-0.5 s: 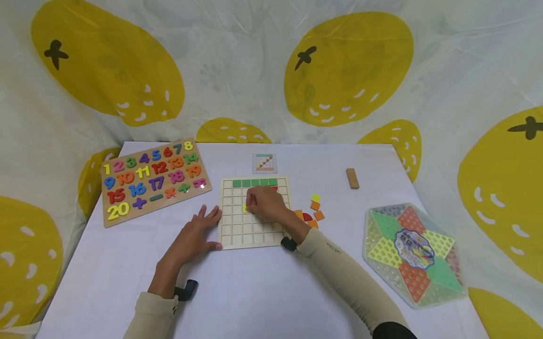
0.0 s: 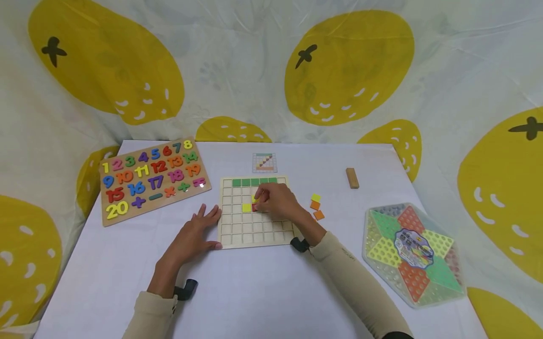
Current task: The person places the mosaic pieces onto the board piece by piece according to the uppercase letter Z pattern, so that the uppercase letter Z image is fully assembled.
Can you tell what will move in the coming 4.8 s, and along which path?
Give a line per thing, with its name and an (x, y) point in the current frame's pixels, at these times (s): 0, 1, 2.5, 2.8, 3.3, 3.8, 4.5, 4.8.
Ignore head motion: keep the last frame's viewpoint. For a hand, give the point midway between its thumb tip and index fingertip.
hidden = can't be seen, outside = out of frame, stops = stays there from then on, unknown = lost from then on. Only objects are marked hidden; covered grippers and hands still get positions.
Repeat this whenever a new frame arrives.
red quarter-circle tile: (307, 216) (307, 216) (259, 217) stops
right hand: (261, 205) (313, 210) (265, 216) (263, 216) (273, 211) (309, 199) (321, 200) (321, 199)

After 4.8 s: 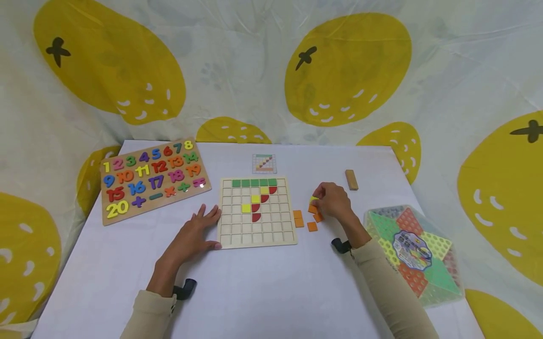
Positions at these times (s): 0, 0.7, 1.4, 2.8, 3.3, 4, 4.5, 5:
yellow square tile: (314, 200) (278, 207) (245, 215) (236, 219) stops
right hand: (320, 200) (285, 206) (253, 215) (260, 218) (260, 220) (260, 219) (256, 217) (249, 218)

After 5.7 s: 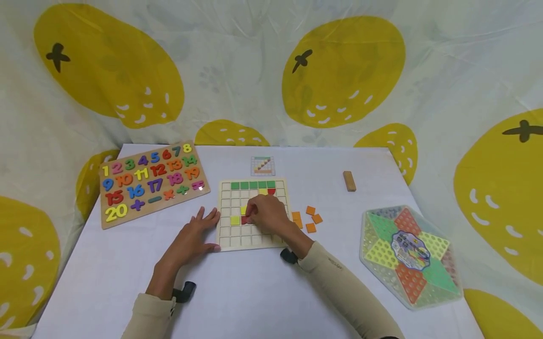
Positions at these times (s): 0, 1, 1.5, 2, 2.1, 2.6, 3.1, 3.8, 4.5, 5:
orange square tile: (296, 216) (296, 216) (296, 214) (267, 221) (258, 223) (235, 230) stops
orange square tile: (298, 224) (298, 224) (298, 224) (298, 224) (298, 224) (298, 224) (298, 224) (298, 225) (299, 226) (273, 228)
right hand: (252, 220) (301, 217) (299, 214) (272, 221) (265, 224) (242, 230) (242, 231) (295, 225) (303, 227) (279, 228)

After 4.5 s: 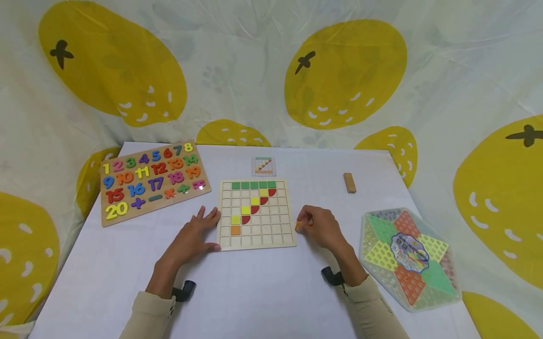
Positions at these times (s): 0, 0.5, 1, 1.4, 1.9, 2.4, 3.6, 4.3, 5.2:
orange square tile: (300, 227) (274, 228) (249, 230) stops
orange square tile: (311, 211) (311, 211) (311, 211) (311, 211) (310, 210) (310, 209) (264, 225) (256, 229) (256, 229)
right hand: (304, 227) (280, 228) (256, 230) (252, 230) (278, 214) (311, 209) (270, 225) (268, 227) (314, 231)

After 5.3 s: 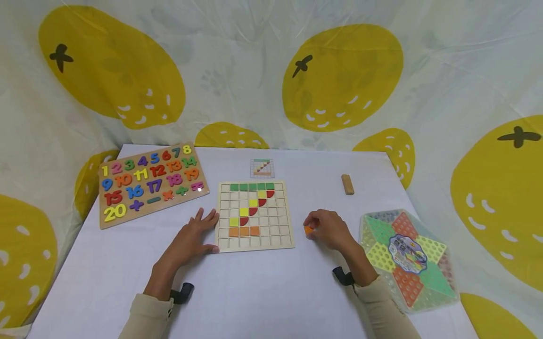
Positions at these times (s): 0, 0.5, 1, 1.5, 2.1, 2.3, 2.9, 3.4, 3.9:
orange square tile: (308, 230) (306, 230) (287, 233) (271, 231) (264, 230) stops
orange square tile: (316, 221) (316, 221) (316, 221) (316, 221) (316, 221) (316, 221) (315, 221) (315, 222) (304, 222)
right hand: (313, 234) (310, 233) (293, 232) (277, 228) (271, 229) (280, 221) (315, 219) (321, 224) (303, 223)

